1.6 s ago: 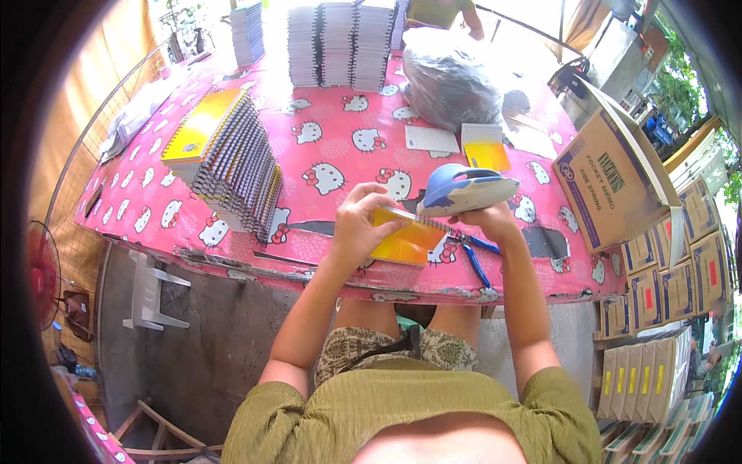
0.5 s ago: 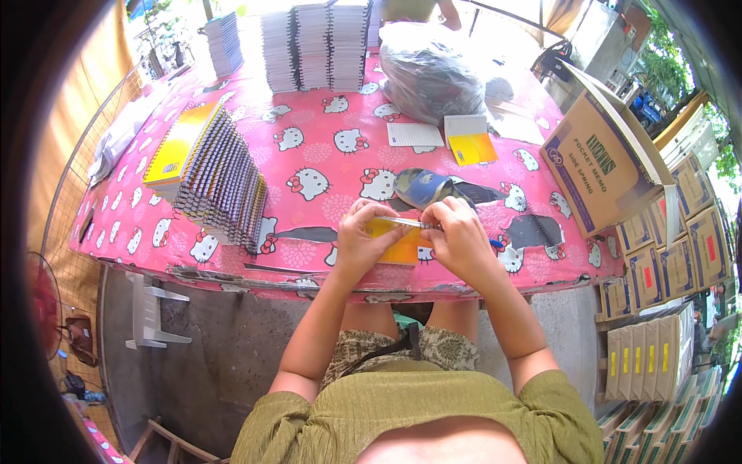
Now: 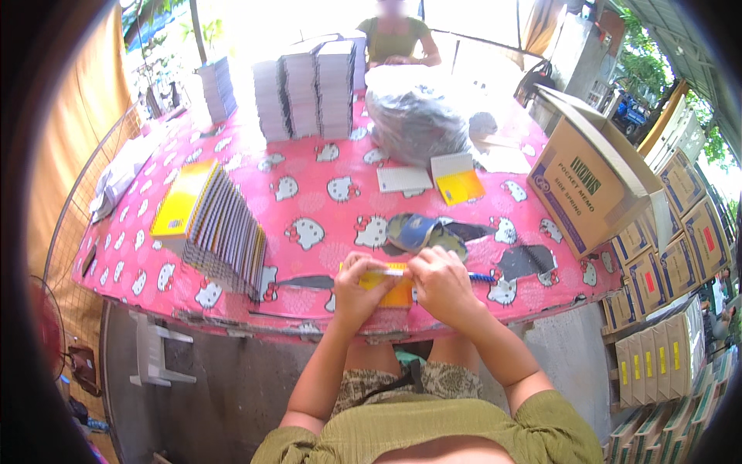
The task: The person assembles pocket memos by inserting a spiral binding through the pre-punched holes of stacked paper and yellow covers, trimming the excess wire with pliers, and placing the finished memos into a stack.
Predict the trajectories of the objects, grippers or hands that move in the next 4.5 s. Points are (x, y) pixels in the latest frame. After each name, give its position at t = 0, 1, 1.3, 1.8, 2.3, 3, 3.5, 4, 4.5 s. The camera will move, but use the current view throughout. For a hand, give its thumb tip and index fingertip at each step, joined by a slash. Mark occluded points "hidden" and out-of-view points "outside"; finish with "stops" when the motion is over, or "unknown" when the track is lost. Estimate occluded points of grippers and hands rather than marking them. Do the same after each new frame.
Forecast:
blue slide sandal: (425, 234) (416, 246) (412, 235) (422, 232) stops
blue-handled pliers: (481, 278) (481, 278) (481, 278) (481, 278) (462, 287) (402, 296) (455, 281) (469, 281) (469, 281)
yellow pocket memo: (383, 275) (395, 277) (397, 276) (389, 266) (392, 266) (380, 249) (365, 246) (196, 149) (182, 197)
left hand: (396, 279)/(383, 268) (391, 273)/(378, 257) (370, 273)/(362, 251) (367, 269)/(360, 253) (370, 264)/(361, 254) (378, 276)/(370, 265) (364, 268)/(356, 255) (128, 261)/(129, 233) (134, 237)/(140, 235)
right hand: (412, 273)/(414, 271) (436, 259)/(429, 241) (420, 254)/(414, 237) (448, 265)/(468, 249) (461, 296)/(475, 272) (402, 309)/(408, 283) (461, 287)/(467, 265) (232, 123)/(241, 99) (243, 167)/(248, 148)

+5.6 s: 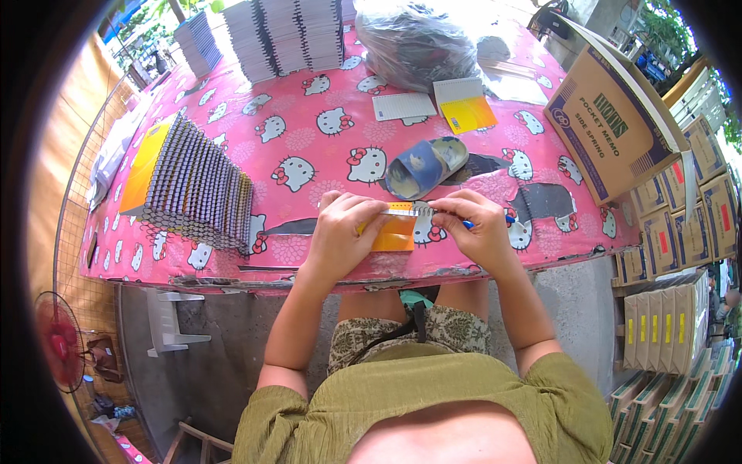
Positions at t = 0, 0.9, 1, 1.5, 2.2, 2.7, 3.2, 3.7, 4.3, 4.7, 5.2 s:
blue slide sandal: (427, 166) (427, 166) (427, 166) (414, 151) (414, 191) (385, 173) (396, 146) (413, 166) stops
blue-handled pliers: (487, 222) (487, 222) (487, 222) (487, 222) (487, 222) (487, 222) (487, 222) (462, 229) (314, 308) (303, 332) (443, 243)
yellow pocket memo: (385, 215) (384, 219) (381, 219) (387, 219) (381, 211) (377, 210) (380, 203) (380, 186) (360, 184) (357, 183) (145, 154)
left hand: (387, 218)/(383, 207) (390, 221)/(384, 207) (388, 222)/(381, 207) (394, 224)/(375, 209) (395, 220)/(377, 197) (352, 203)/(339, 184) (339, 205)/(332, 188) (349, 193)/(333, 181) (355, 208)/(342, 198) (351, 214)/(340, 213) (107, 172)/(111, 192)
right hand: (441, 217)/(440, 203) (415, 218)/(419, 209) (414, 217)/(418, 209) (452, 168)/(447, 153) (439, 193)/(433, 172) (412, 187)/(407, 166) (432, 166)/(430, 144) (474, 240)/(496, 206) (392, 254)/(398, 214) (393, 252)/(379, 246) (452, 235)/(465, 210)

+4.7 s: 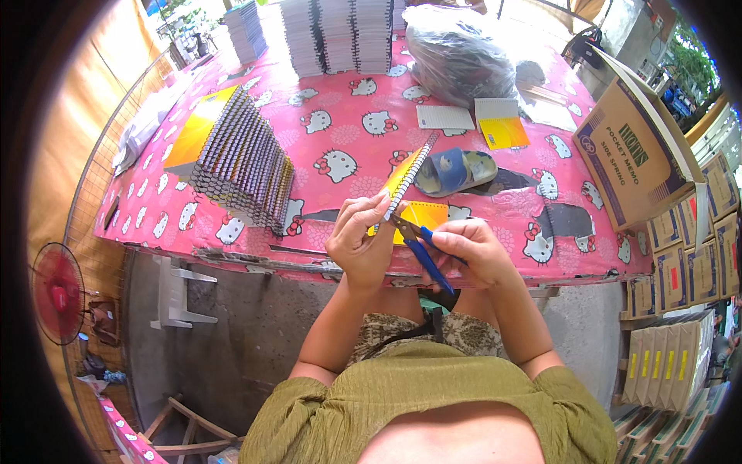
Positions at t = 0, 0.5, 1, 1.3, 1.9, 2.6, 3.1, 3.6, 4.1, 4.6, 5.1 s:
blue slide sandal: (456, 172) (456, 172) (456, 172) (456, 172) (456, 172) (456, 172) (441, 156) (458, 187) (440, 169) (480, 166) (502, 174)
blue-handled pliers: (423, 246) (485, 232) (487, 236) (487, 236) (487, 236) (487, 236) (487, 236) (487, 236) (487, 236) (487, 236) (472, 235)
yellow pocket memo: (403, 180) (199, 118) (197, 125) stops
yellow pocket memo: (422, 218) (422, 218) (422, 218) (422, 218) (428, 215) (426, 212) (422, 219) (426, 217) (408, 218) (414, 210) (407, 184)
left hand: (398, 205)/(389, 202) (155, 127)/(154, 148) (154, 136)/(144, 137) (414, 197)/(418, 180) (422, 216)/(423, 205) (430, 215)/(427, 199) (434, 225)/(418, 207) (433, 223)/(422, 182) (386, 204)/(372, 176) (385, 203)/(381, 187) (400, 201)/(391, 191)
right hand: (433, 245)/(419, 239) (480, 243)/(494, 221) (545, 206)/(553, 201) (488, 213)/(490, 199) (467, 223)/(468, 207) (450, 214)/(457, 208) (465, 181)/(470, 158) (477, 208)/(475, 185) (449, 191)/(445, 168) (505, 183)/(509, 156) (464, 247)/(473, 219)

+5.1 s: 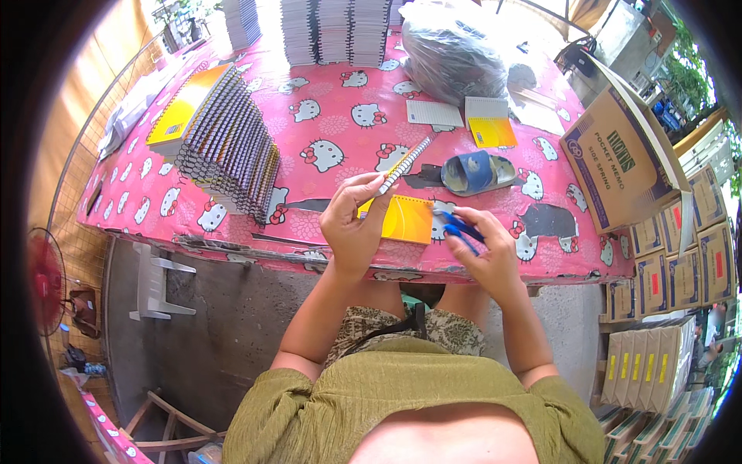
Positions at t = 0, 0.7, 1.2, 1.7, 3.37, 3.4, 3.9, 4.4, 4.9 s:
blue-handled pliers: (459, 229) (464, 220) hidden hidden hidden hidden hidden hidden (481, 228)
yellow pocket memo: (397, 174) (374, 167) (197, 63) (186, 99) stops
left hand: (388, 191)/(379, 181) (363, 190)/(358, 179) (112, 172)/(118, 147) (109, 177)/(94, 167) (501, 254)/(507, 216) (501, 254)/(508, 216) (504, 252)/(513, 217) (502, 251)/(515, 218) (481, 250)/(492, 215)
right hand: (450, 241)/(460, 213) (455, 233)/(466, 209) (232, 34)/(244, 10) (326, 52)/(352, 20) (432, 235)/(434, 235) (432, 235)/(434, 235) (434, 238)/(434, 238) (432, 236)/(430, 236) (457, 261)/(451, 261)

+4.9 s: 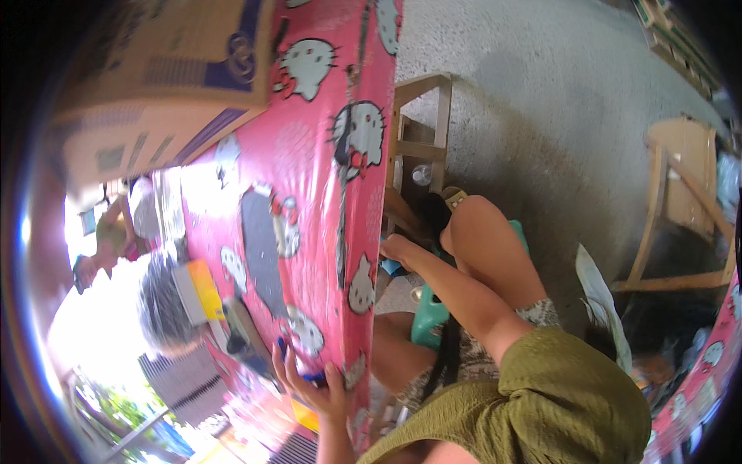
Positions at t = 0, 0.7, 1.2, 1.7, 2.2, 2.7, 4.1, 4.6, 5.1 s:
yellow pocket memo: (304, 415) (304, 415) (304, 415) (304, 415) (304, 415) (307, 414) (292, 441) stops
blue wrapper of spiral wires: (391, 266) (238, 328) (238, 313) (239, 213) (227, 293) stops
left hand: (327, 365)/(285, 350) (261, 351)/(258, 319) (200, 314)/(215, 271) (242, 236)/(238, 235) (261, 373)/(246, 365) (302, 394)/(293, 390) (294, 420)/(290, 419) (298, 419)/(289, 420) (300, 417)/(291, 419)
right hand: (379, 258)/(382, 259) (332, 349)/(309, 317) (219, 288)/(223, 268) (201, 147)/(215, 138) (211, 251)/(193, 223) (294, 160)/(304, 146) (290, 410)/(286, 407) (294, 419)/(280, 413) (295, 410)/(283, 406)

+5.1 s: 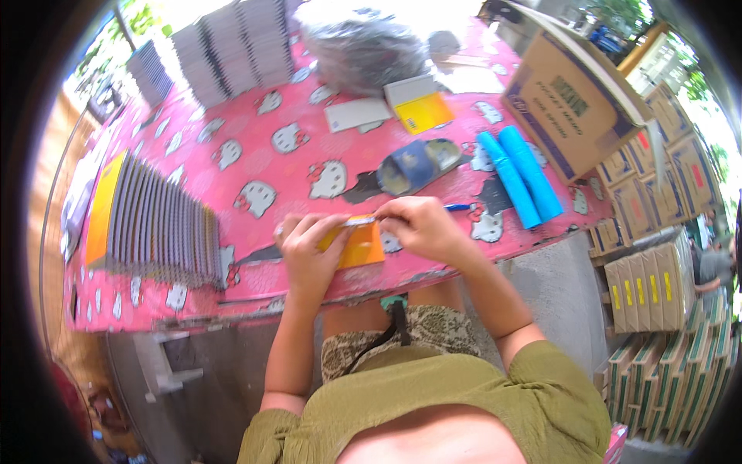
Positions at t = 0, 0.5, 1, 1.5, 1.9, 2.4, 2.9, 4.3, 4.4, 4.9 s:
blue slide sandal: (419, 166) (419, 166) (419, 166) (419, 166) (419, 166) (419, 166) (419, 166) (386, 203) (404, 180) (372, 180)
left hand: (345, 232)/(341, 220) (347, 230)/(341, 219) (347, 230)/(343, 218) (348, 229)/(343, 220) (347, 230)/(341, 220) (353, 231)/(343, 222) (353, 233)/(346, 222) (353, 238)/(333, 218) (353, 239)/(330, 210) (302, 236)/(288, 214)
right hand: (382, 225)/(376, 209) (392, 208)/(387, 202) (386, 213)/(387, 204) (466, 189)/(474, 174) (396, 212)/(392, 193) (393, 220)/(387, 209) (385, 222)/(376, 206) (397, 206)/(387, 179) (399, 210)/(389, 183) (369, 201)/(357, 179)

